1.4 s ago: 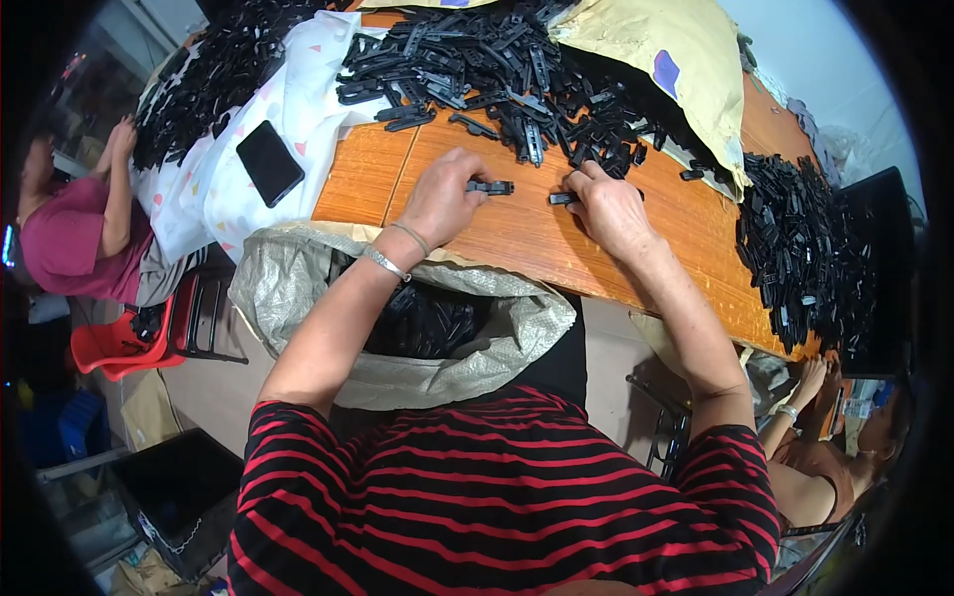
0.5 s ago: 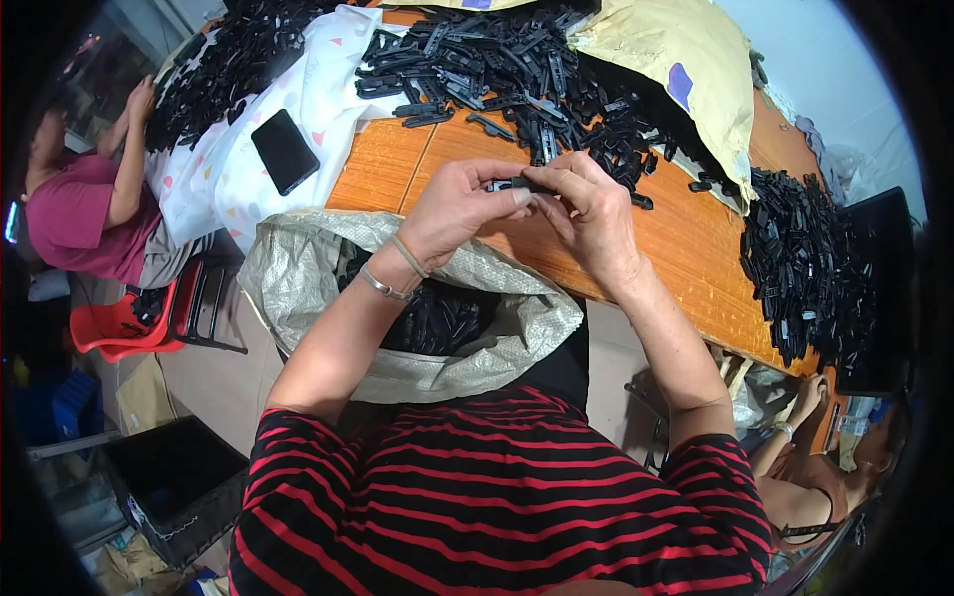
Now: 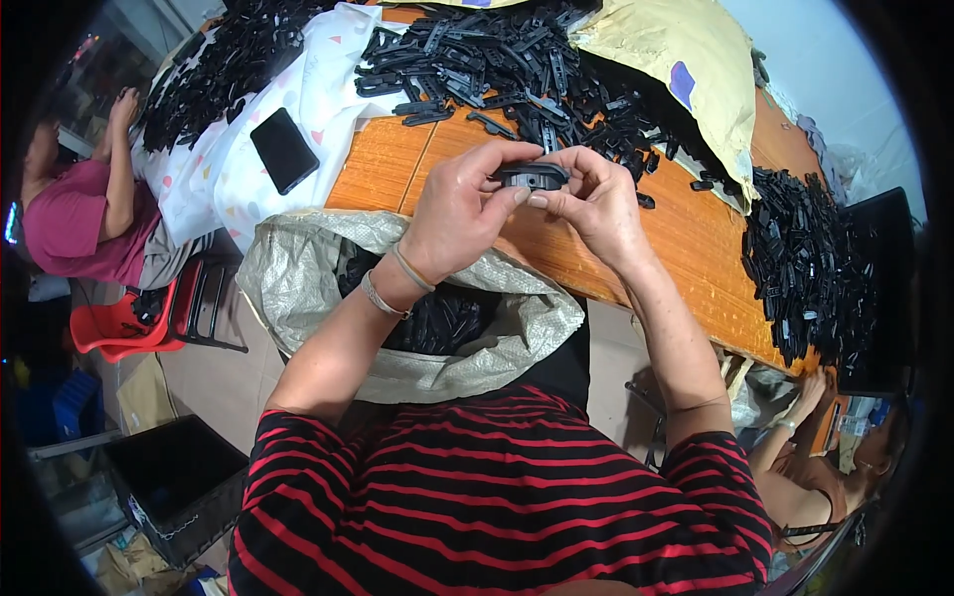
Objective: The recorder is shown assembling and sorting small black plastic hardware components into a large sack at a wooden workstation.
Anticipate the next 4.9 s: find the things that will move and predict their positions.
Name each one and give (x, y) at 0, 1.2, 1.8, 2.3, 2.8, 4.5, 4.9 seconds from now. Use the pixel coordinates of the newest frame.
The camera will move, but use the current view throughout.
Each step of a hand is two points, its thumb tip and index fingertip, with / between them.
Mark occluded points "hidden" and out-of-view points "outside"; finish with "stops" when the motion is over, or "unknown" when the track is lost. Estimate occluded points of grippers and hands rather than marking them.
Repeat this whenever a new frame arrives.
long black plastic piece: (490, 125) (496, 129) (508, 153) (516, 154) (511, 179) hidden hidden
short black plastic clip: hidden (596, 209) (565, 180) (534, 166) (521, 177) hidden hidden
long black plastic piece: hidden hidden hidden hidden hidden (513, 151) (533, 155)
short black plastic clip: hidden hidden hidden hidden hidden (591, 194) (552, 165)
left hand: (522, 190)/(533, 154) (476, 136)/(486, 119) (510, 161)/(508, 133) (522, 174)/(522, 137) (524, 189)/(525, 160) (513, 157)/(515, 133) (535, 171)/(539, 149)
right hand: (530, 195)/(538, 169) (607, 218)/(602, 198) (565, 198)/(575, 187) (537, 180)/(542, 165) (515, 199)/(536, 168) (594, 202)/(599, 187) (553, 180)/(555, 161)

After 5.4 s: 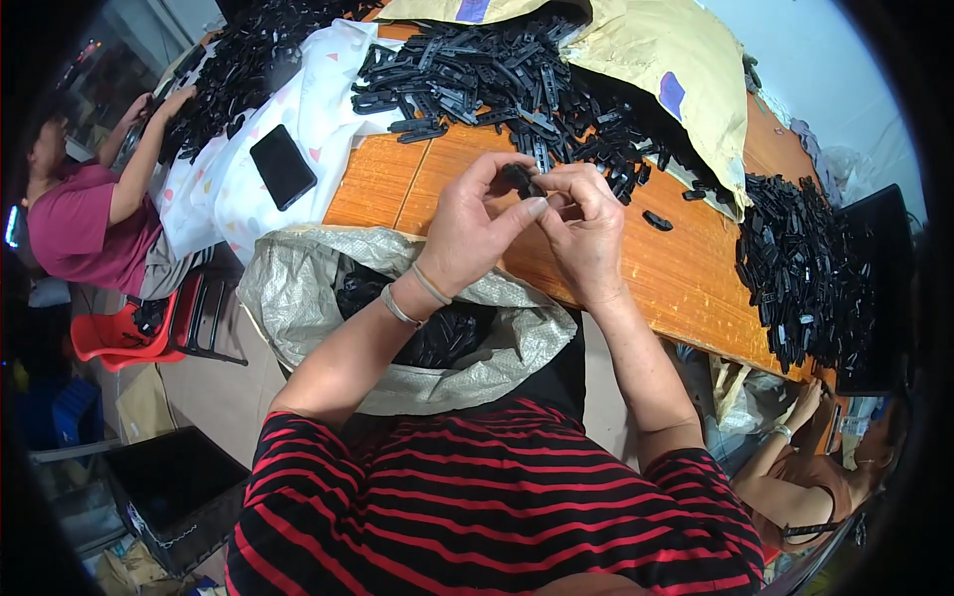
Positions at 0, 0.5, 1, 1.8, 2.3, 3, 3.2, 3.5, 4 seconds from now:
long black plastic piece: (519, 180) (480, 206) hidden hidden hidden hidden hidden hidden hidden
short black plastic clip: (532, 186) (489, 210) hidden hidden hidden hidden hidden hidden hidden
long black plastic piece: hidden hidden hidden (498, 161) (494, 175) stops
short black plastic clip: hidden hidden hidden hidden (567, 198) (523, 187) (518, 182) (514, 183) (501, 184)
left hand: (536, 198)/(533, 167) (504, 219)/(498, 205) (480, 175)/(487, 167) (488, 170)/(481, 163) (488, 177)/(481, 167) (481, 190)/(481, 167) (497, 186)/(497, 159) (498, 189)/(499, 162) (506, 196)/(498, 167)
right hand: (532, 200)/(542, 175) (483, 227)/(501, 206) (574, 181)/(574, 174) (589, 179)/(579, 164) (579, 201)/(574, 184) (525, 203)/(530, 193) (516, 199)/(521, 190) (510, 196)/(517, 186) (504, 196)/(517, 176)

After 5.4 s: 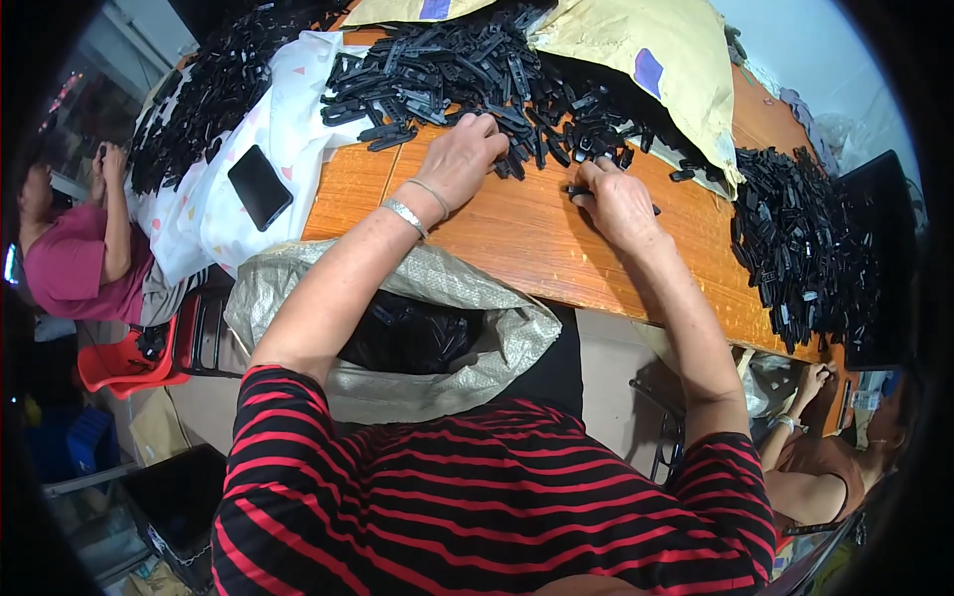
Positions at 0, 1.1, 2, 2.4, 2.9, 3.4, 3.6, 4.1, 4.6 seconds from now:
long black plastic piece: (501, 161) (478, 178) (470, 199) (397, 302) hidden hidden hidden hidden hidden
short black plastic clip: (577, 191) (508, 181) (481, 204) (409, 306) hidden hidden hidden hidden hidden
long black plastic piece: hidden hidden hidden hidden hidden hidden (513, 151) (507, 166) (501, 169)
short black plastic clip: hidden hidden hidden hidden hidden (557, 174) (559, 173) (528, 173) (517, 179)
left hand: (490, 161)/(499, 149) (488, 186)/(489, 169) (473, 212)/(471, 174) (401, 307)/(416, 282) (499, 168)/(507, 154) (507, 152)/(511, 150) (507, 159)/(510, 145) (516, 182)/(516, 155) (510, 189)/(509, 157)
right hand: (581, 197)/(581, 179) (510, 187)/(507, 167) (473, 218)/(495, 202) (419, 331)/(432, 311) (560, 152)/(570, 147) (553, 186)/(570, 174) (553, 187)/(564, 182) (533, 186)/(535, 171) (522, 194)/(527, 176)

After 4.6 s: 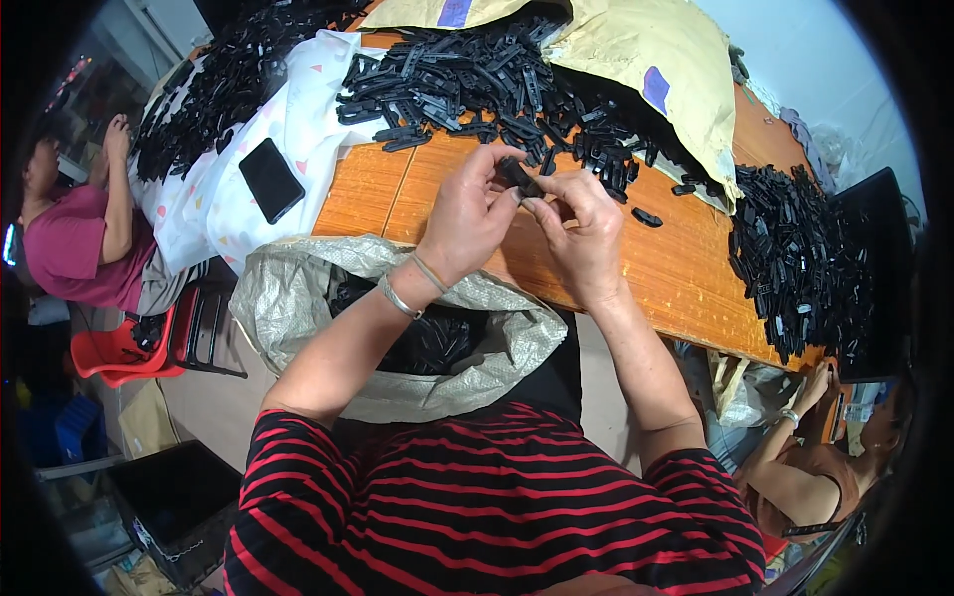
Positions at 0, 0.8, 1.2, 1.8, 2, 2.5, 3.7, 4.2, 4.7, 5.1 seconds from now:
long black plastic piece: (514, 174) (509, 194) (493, 193) (483, 205) (470, 203) (483, 189) (486, 215) hidden hidden hidden
short black plastic clip: (529, 185) (522, 198) (509, 198) (508, 216) (551, 182) (509, 196) (496, 218) hidden hidden hidden
short black plastic clip: hidden hidden hidden hidden hidden hidden hidden hidden (606, 194) (576, 224)
left hand: (523, 194)/(523, 163) (522, 211)/(522, 183) (508, 209)/(503, 181) (491, 212)/(492, 200) (476, 207)/(482, 196) (493, 201)/(499, 179) (503, 228)/(499, 208) (433, 248)/(438, 240) (491, 140)/(481, 133) (483, 169)/(476, 167)
right hand: (533, 200)/(540, 183) (511, 212)/(532, 193) (503, 218)/(526, 204) (508, 227)/(525, 214) (535, 204)/(544, 194) (515, 212)/(513, 192) (489, 230)/(508, 209) (594, 205)/(599, 195) (605, 199)/(604, 184) (578, 230)/(587, 216)

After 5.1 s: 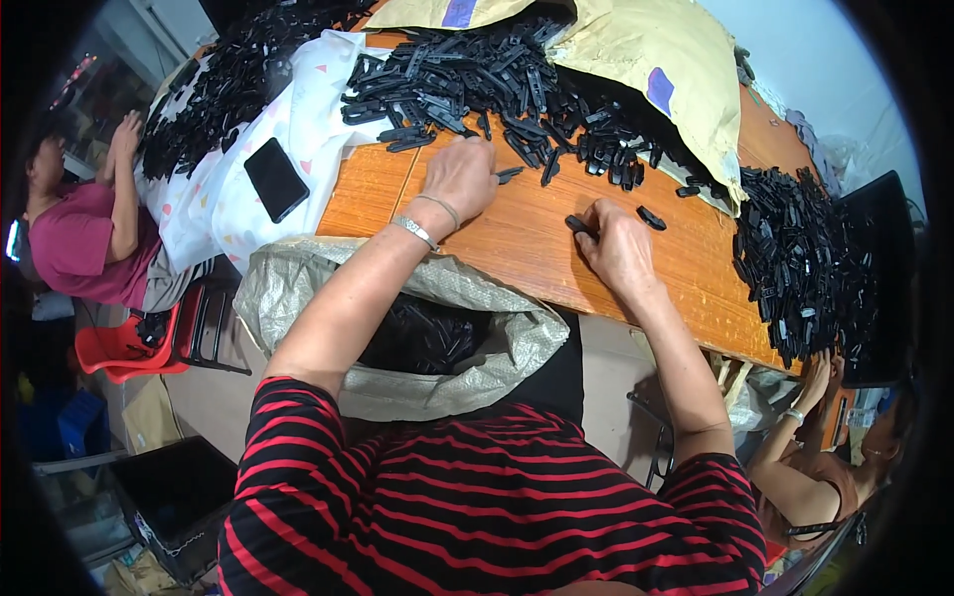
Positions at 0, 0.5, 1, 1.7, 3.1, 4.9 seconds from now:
short black plastic clip: (580, 226) (529, 184) (525, 189) (512, 194) hidden hidden
short black plastic clip: hidden hidden hidden hidden (576, 198) (498, 205)
left hand: (488, 170)/(481, 169) (532, 202)/(529, 166) (512, 197)/(519, 169) (520, 205)/(515, 166) (475, 170)/(469, 169) (497, 212)/(503, 184)
right hand: (583, 233)/(591, 219) (527, 200)/(532, 185) (527, 201)/(534, 190) (519, 204)/(532, 183) (588, 202)/(593, 193) (491, 226)/(508, 203)

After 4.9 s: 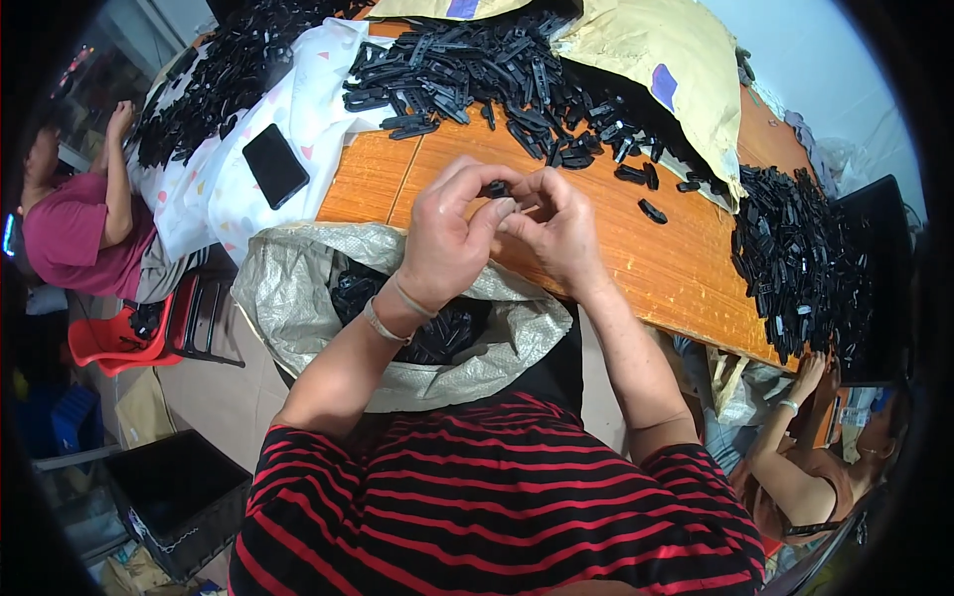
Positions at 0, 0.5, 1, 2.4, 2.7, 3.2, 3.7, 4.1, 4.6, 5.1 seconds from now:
long black plastic piece: hidden hidden (526, 150) (507, 174) (500, 164) (504, 160) hidden hidden hidden hidden
short black plastic clip: hidden hidden (575, 172) (522, 168) (520, 167) (515, 169) hidden hidden hidden hidden
long black plastic piece: hidden hidden hidden hidden hidden hidden (555, 160) (555, 160) (552, 155) (517, 165)
short black plastic clip: hidden hidden hidden hidden hidden hidden hidden hidden (580, 168) (567, 202)
left hand: (504, 199)/(511, 171) (420, 248)/(429, 236) (519, 145)/(524, 135) (509, 179)/(510, 160) (510, 177)/(509, 159) (524, 179)/(515, 148) (460, 250)/(459, 232) (528, 173)/(521, 162) (539, 162)/(539, 149) (513, 172)/(516, 157)
right hand: (495, 213)/(513, 191) (524, 222)/(531, 217) (579, 180)/(587, 168) (521, 176)/(524, 163) (524, 181)/(525, 164) (523, 184)/(530, 156) (473, 260)/(483, 237) (578, 164)/(580, 156) (579, 173)/(588, 159) (580, 203)/(566, 183)

